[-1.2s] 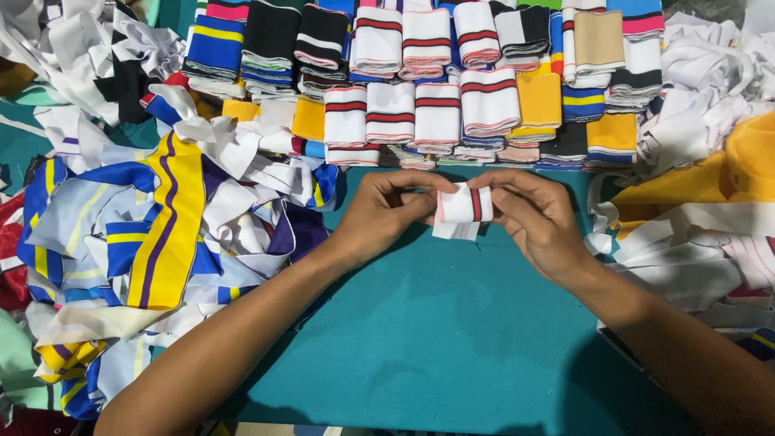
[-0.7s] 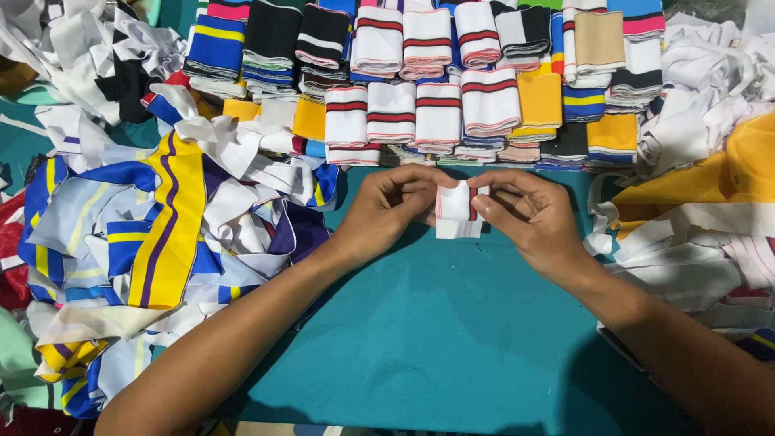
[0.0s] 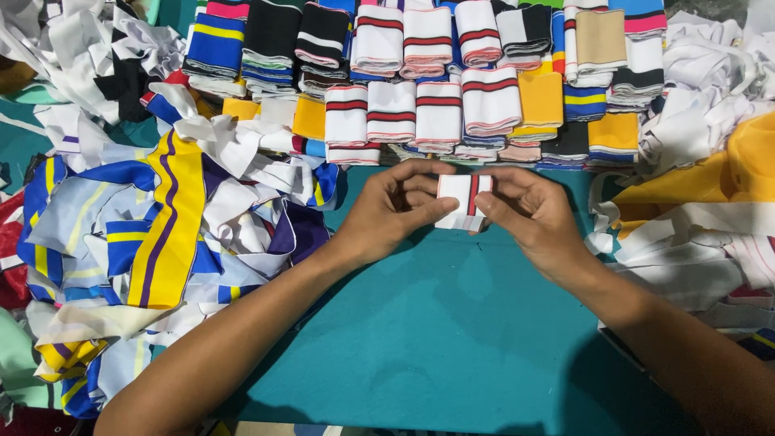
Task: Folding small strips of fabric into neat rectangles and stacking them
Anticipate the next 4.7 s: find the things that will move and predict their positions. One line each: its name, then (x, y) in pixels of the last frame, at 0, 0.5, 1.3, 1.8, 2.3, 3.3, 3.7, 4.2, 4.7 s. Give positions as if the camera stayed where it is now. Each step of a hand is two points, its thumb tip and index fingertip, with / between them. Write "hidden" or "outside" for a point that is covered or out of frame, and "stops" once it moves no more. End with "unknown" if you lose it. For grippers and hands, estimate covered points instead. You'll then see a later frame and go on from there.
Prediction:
white fabric strip with red stripe: (464, 201) (467, 198) (467, 189) (462, 203) (464, 201) (466, 201) (522, 112) (438, 105) (436, 111)
left hand: (451, 209)/(453, 171) (453, 210)/(451, 175) (443, 197)/(455, 179) (454, 207)/(457, 185) (457, 207)/(460, 189) (458, 211)/(460, 196) (457, 227)/(460, 208) stops
right hand: (473, 199)/(469, 174) (475, 196)/(471, 191) (496, 188)/(479, 184) (474, 204)/(477, 176) (474, 201)/(472, 185) (476, 203)/(469, 192) (526, 106)/(516, 100) (423, 99)/(426, 78) (433, 144)/(438, 97)

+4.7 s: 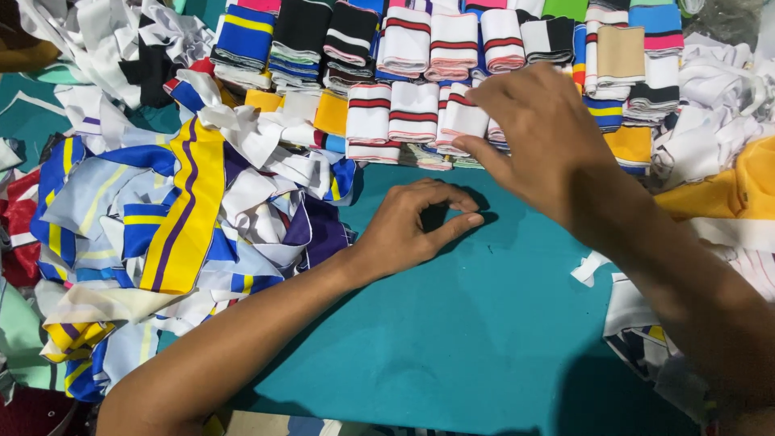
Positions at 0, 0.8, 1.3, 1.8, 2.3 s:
blue fabric strip with yellow stripe: (339, 183) (339, 183) (345, 169) (459, 196) (485, 225)
left hand: (479, 222)/(479, 208) (477, 219)/(479, 210) (405, 202)/(391, 197) (453, 237)/(456, 236) (476, 227)/(481, 228)
right hand: (460, 142)/(468, 96) (451, 134)/(441, 105) (459, 234)/(474, 238) (497, 206)/(498, 208) (492, 249)/(478, 217)

